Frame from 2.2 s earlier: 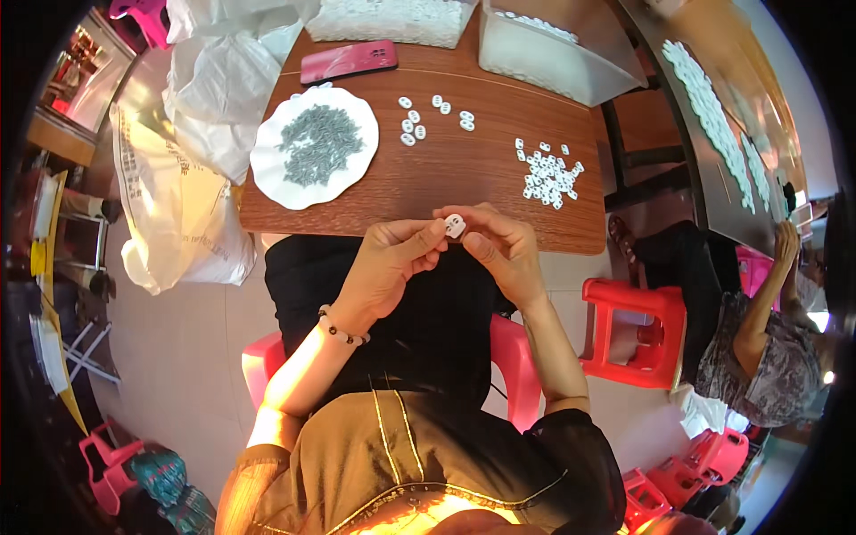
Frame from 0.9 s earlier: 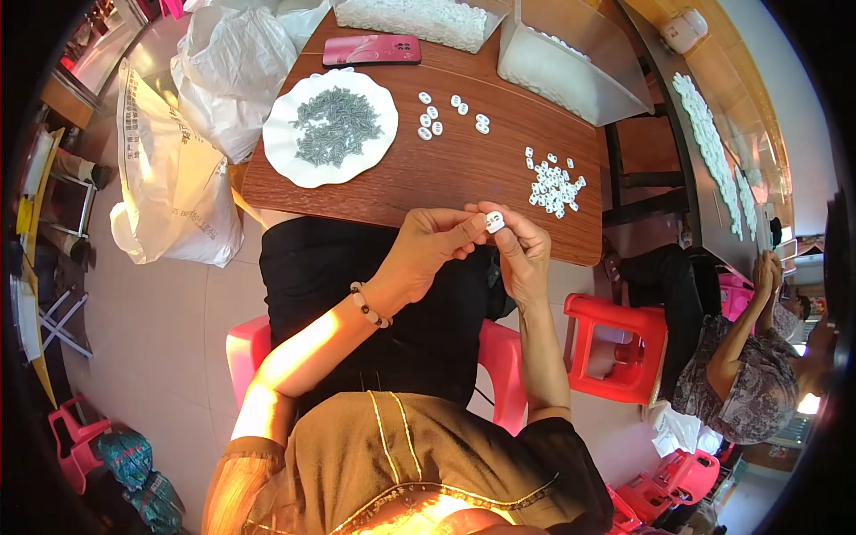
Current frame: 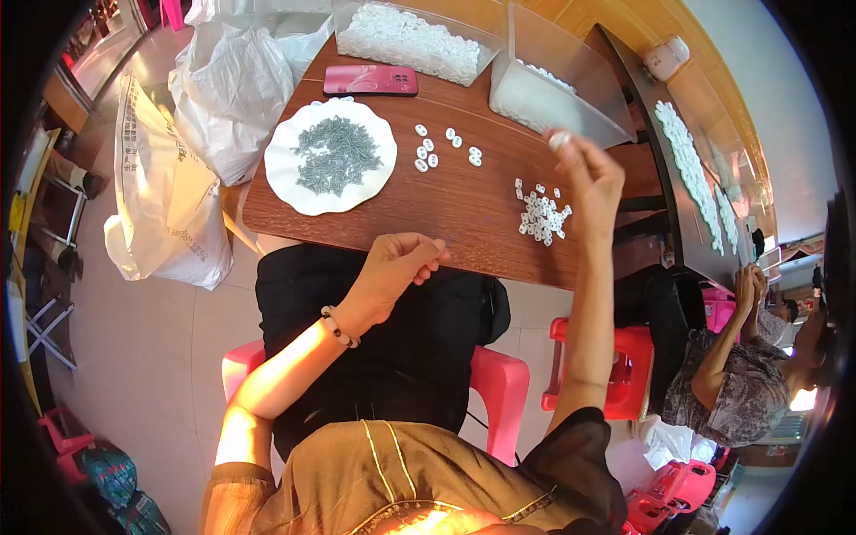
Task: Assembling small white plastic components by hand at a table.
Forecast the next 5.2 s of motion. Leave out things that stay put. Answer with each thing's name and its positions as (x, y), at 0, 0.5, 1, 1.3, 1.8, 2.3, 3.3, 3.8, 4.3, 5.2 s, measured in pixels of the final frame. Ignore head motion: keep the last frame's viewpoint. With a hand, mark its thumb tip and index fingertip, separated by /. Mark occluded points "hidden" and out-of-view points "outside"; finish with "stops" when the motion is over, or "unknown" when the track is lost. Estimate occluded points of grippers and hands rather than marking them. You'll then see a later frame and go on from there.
small white slotted plastic insert: (518, 183) (518, 183) (518, 183) (518, 183) (518, 183) (518, 183) (518, 183) (516, 176) (516, 176) (494, 182)
left hand: (438, 243)/(444, 259) (401, 244)/(409, 259) (406, 246)/(411, 261) (407, 247)/(411, 262) (359, 279)/(358, 252) (362, 281)/(353, 275) (374, 270)/(375, 263) (378, 281)/(377, 276) (382, 293)/(380, 279) (383, 228)/(385, 222)
right hand: (561, 145)/(555, 137) (541, 101)/(539, 105) (532, 169)/(533, 168) (526, 179)/(535, 185) (448, 290)/(447, 273) (457, 267)/(450, 251) (530, 175)/(525, 164) (524, 170)/(518, 163) (524, 179)/(524, 171) (499, 184)/(500, 182)

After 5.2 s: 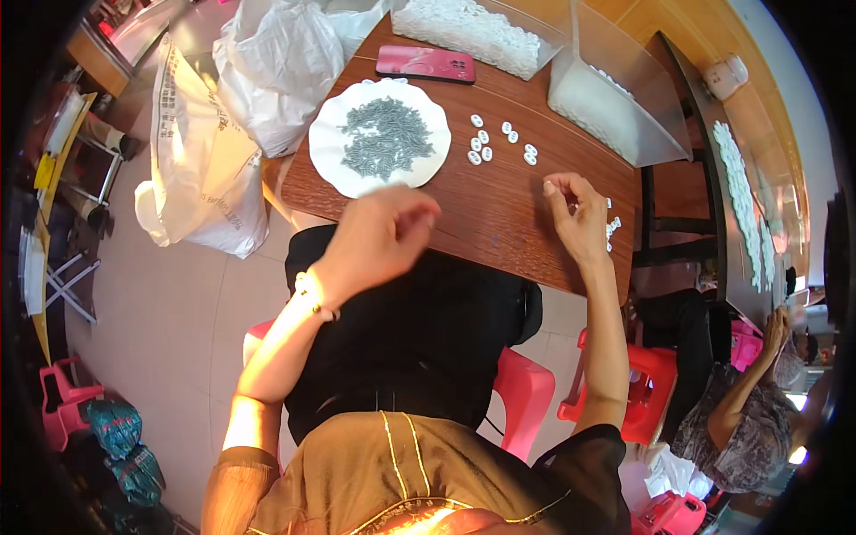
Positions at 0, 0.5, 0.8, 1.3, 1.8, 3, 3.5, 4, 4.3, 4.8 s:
small white slotted plastic insert: (548, 185) (530, 215) (519, 210) hidden hidden hidden hidden hidden hidden hidden
left hand: (428, 220)/(431, 213) (366, 144)/(363, 136) (386, 132)/(378, 136) (396, 120)/(396, 137) (406, 127)/(406, 146) (394, 127)/(391, 126) (398, 117)/(399, 138) (398, 124)/(403, 133) (401, 132)/(401, 137) (395, 132)/(389, 132)
right hand: (551, 187)/(553, 185) (533, 218)/(536, 210) (521, 213)/(524, 207) (431, 148)/(431, 140) (413, 142)/(419, 137) (407, 130)/(405, 135) (405, 136)/(413, 133) (417, 129)/(420, 123) (412, 129)/(412, 125) (413, 122)/(410, 122)

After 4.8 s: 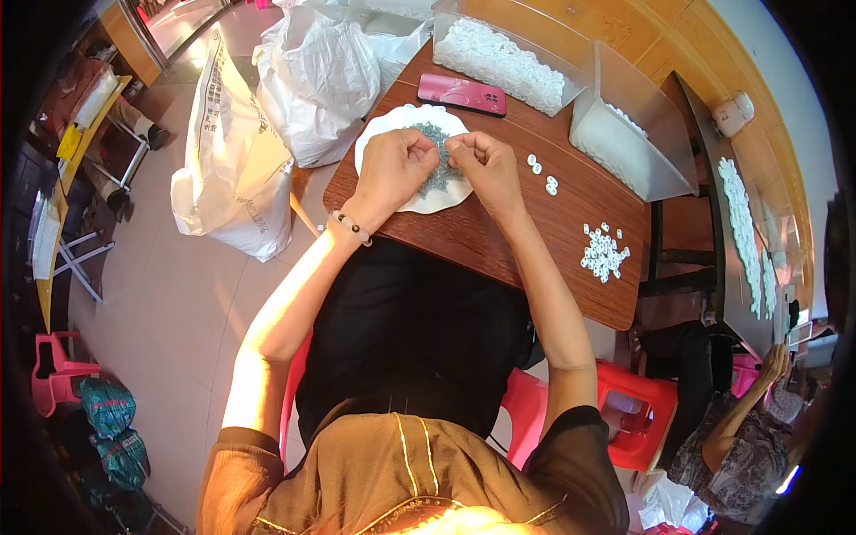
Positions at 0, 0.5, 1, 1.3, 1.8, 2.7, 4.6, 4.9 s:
tiny gray metal spring: hidden hidden hidden (463, 172) (490, 235) (499, 252) (504, 264) (503, 264)
left hand: (434, 154)/(428, 155) (428, 154)/(429, 157) (416, 160)/(412, 157) (453, 179)/(449, 181) (483, 226)/(484, 239) (495, 248)/(499, 257) (499, 262)/(498, 266) (499, 263)/(497, 266)
right hand: (450, 147)/(447, 147) (449, 145)/(451, 151) (466, 161)/(468, 164) (481, 186)/(487, 185) (499, 242)/(504, 238) (507, 253)/(510, 255) (515, 263)/(516, 269) (512, 264)/(514, 271)

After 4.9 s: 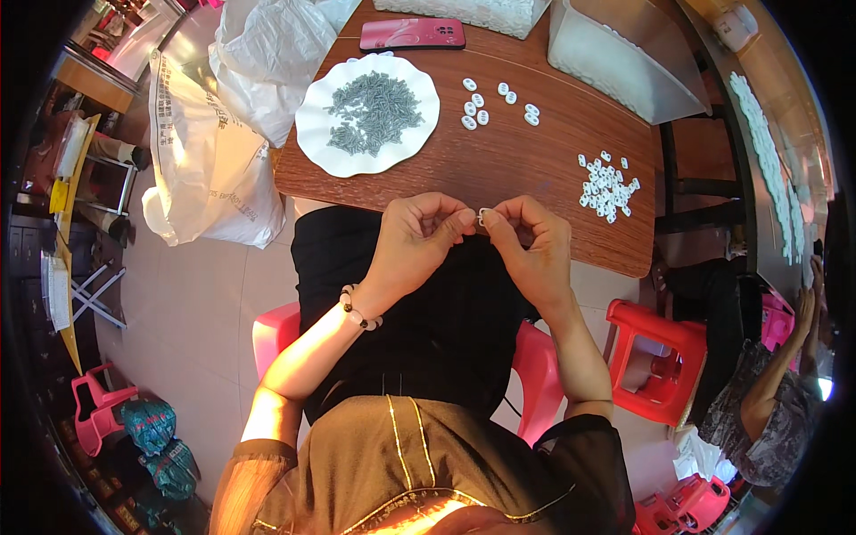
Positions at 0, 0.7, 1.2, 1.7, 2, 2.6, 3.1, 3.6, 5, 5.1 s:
left hand: (471, 216)/(471, 220) (473, 220)/(475, 223) (469, 221)/(472, 223) (470, 217)/(471, 222) (470, 217)/(469, 223) (470, 216)/(470, 222) (470, 220)/(470, 225) (471, 221)/(472, 226) (364, 128)/(367, 111) (379, 122)/(382, 105)

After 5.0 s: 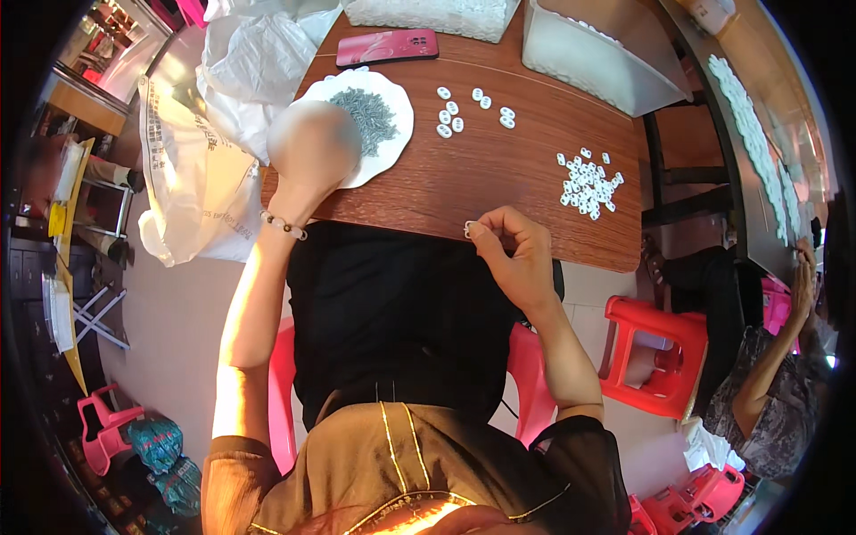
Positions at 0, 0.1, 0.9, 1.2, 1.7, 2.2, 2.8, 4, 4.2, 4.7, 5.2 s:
small white slotted plastic insert: (469, 229) (473, 229) (465, 231) (462, 232) (464, 232) (463, 232) (463, 230) (456, 198) (456, 183) (453, 179) (450, 176)
left hand: (347, 144)/(349, 127) (361, 137)/(363, 120) (388, 131)/(393, 120) (396, 134)/(397, 129) (388, 131)/(389, 123) (388, 132)/(383, 128) (376, 111)/(370, 115) (354, 117)/(363, 123) (354, 120)/(359, 128) (365, 125)/(370, 131) (359, 116)/(369, 128)

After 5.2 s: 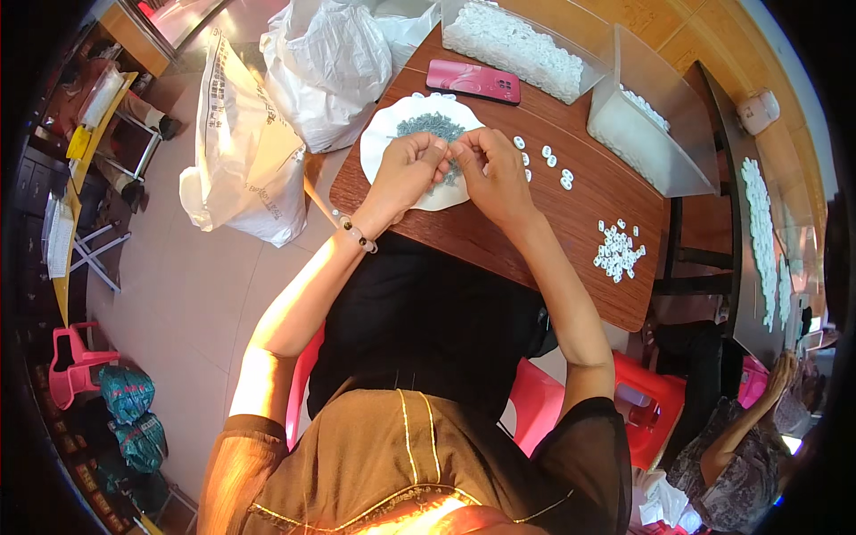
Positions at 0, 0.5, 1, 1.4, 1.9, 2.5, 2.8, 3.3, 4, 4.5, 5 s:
small white slotted plastic insert: (511, 220) (510, 217) (508, 215) (508, 215) (506, 214) (506, 215) (509, 228) (512, 239) (511, 241) (505, 245) (512, 241)
tiny gray metal spring: hidden hidden (474, 169) (483, 213) (482, 235) (492, 234) (496, 234) (503, 241) stops
left hand: (445, 145)/(451, 159) (431, 151)/(429, 166) (465, 166)/(465, 174) (479, 210)/(479, 221) (477, 232)/(477, 239) unknown
right hand: (457, 149)/(463, 149) (468, 143)/(473, 143) (482, 173)/(488, 170) (492, 223)/(498, 216) (513, 218)/(519, 212) (510, 218)/(518, 219) (514, 228)/(510, 231) (519, 241)/(513, 246) (519, 243)/(515, 248) (510, 246)/(511, 253) (517, 242)/(515, 248)

